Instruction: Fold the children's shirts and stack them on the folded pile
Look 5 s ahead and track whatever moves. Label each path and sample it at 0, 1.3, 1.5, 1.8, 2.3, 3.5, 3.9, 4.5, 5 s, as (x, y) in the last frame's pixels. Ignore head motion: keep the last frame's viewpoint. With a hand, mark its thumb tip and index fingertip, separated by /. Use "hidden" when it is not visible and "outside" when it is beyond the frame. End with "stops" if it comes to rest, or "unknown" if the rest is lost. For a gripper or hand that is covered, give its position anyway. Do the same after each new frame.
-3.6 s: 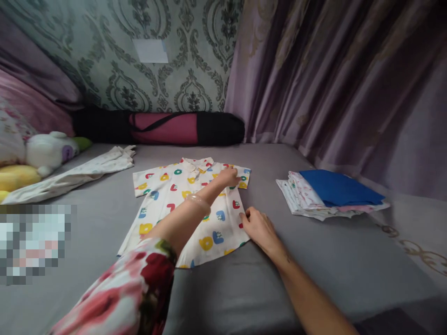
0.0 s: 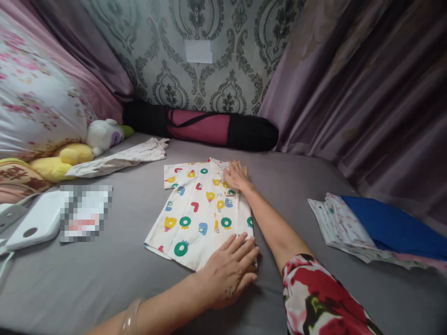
white children's shirt with colorful letters: (205, 209) (208, 212) (208, 211) (209, 214) (209, 214) (206, 215) (213, 216) (221, 214) (222, 216)
left hand: (255, 277)/(260, 249) (184, 225)/(186, 212) (172, 219)/(173, 208) (164, 217)/(160, 210) (164, 217)/(162, 214) (167, 220)/(166, 223) (180, 223)/(181, 225) (191, 226)/(194, 227) (202, 238)/(204, 216)
right hand: (225, 170)/(230, 163) (229, 228)/(232, 207) (227, 234)/(229, 215) (229, 184)/(231, 178) (220, 170)/(225, 163) (173, 169)/(170, 170) (203, 162)/(201, 155) (232, 175)/(235, 168) (199, 170)/(203, 163)

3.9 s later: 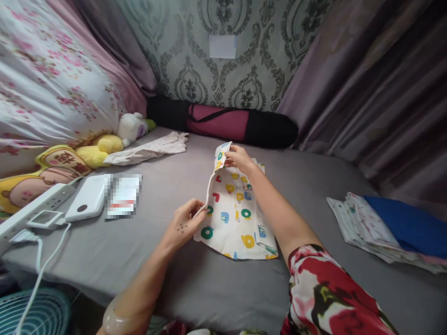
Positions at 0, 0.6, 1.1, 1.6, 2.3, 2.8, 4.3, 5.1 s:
left hand: (208, 210)/(206, 212) (217, 214)/(218, 216) (225, 226)/(225, 207) (225, 231)/(227, 213) (220, 219)/(223, 206) (212, 212)/(215, 204) (200, 201)/(206, 195) (235, 230)/(231, 210)
right hand: (225, 156)/(223, 149) (250, 170)/(253, 164) (218, 164)/(221, 157) (217, 163)/(220, 157) (223, 160)/(226, 155) (242, 165)/(249, 161) (200, 215)/(206, 198) (240, 233)/(244, 212)

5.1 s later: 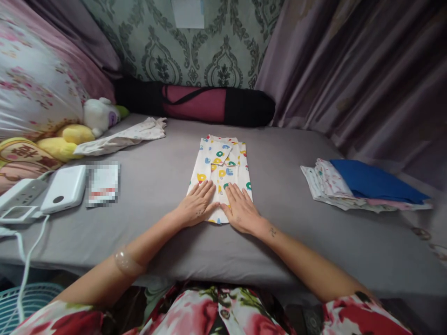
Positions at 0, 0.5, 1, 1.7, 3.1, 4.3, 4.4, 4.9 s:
white children's shirt with colorful letters: (221, 178) (222, 179) (222, 179) (222, 168) stops
left hand: (218, 201)/(215, 185) (201, 219)/(205, 203) unknown
right hand: (222, 202)/(227, 186) (247, 218)/(241, 206) (257, 214)/(242, 210) (251, 184)/(247, 185) (228, 189)/(216, 179) (196, 190)/(184, 181) (196, 191)/(184, 181) (227, 180)/(223, 167)

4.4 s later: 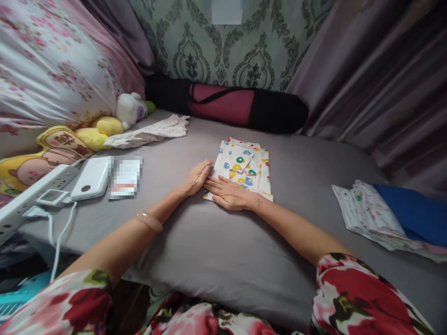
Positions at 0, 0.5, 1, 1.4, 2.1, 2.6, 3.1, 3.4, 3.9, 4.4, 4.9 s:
white children's shirt with colorful letters: (240, 171) (241, 174) (241, 175) (242, 175) (241, 175) (242, 172) (243, 173) (244, 186) (245, 187) (241, 178) (241, 179)
left hand: (208, 168)/(212, 164) (233, 186)/(234, 174) (234, 187)/(231, 174) (229, 184)/(227, 172) (233, 211)/(239, 197) (232, 198)/(231, 198) (205, 191)/(220, 186) (202, 200)/(219, 198) (218, 178)/(220, 175) (219, 161)/(220, 163) (219, 162)/(218, 163)
right hand: (212, 198)/(200, 186) (246, 191)/(243, 176) (249, 186)/(251, 174) (255, 183)/(257, 172) (255, 210)/(249, 191) (260, 209)/(252, 195) (276, 209)/(257, 193) (287, 224)/(263, 209) (277, 190)/(270, 186) (270, 169)/(268, 170) (270, 172)/(270, 174)

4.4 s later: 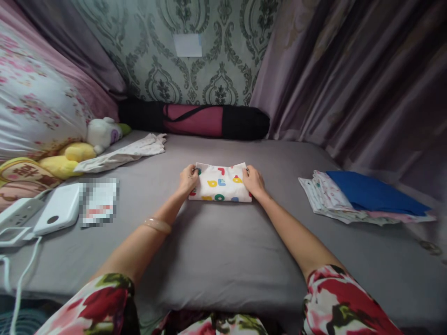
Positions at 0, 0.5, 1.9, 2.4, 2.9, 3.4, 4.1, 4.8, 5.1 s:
left hand: (197, 171)/(199, 173) (198, 172)/(198, 173) (217, 178)/(214, 170) (212, 178)/(205, 169) (200, 172)/(200, 168) (194, 170)/(199, 167) (206, 176)/(206, 168) (215, 178)/(210, 169) (212, 179)/(205, 170)
right hand: (244, 171)/(243, 173) (245, 174)/(246, 176) (222, 179)/(222, 170) (230, 178)/(235, 169) (224, 175)/(229, 166) (211, 178)/(217, 169) (213, 176)/(216, 165) (223, 177)/(228, 169) (228, 178)/(234, 169)

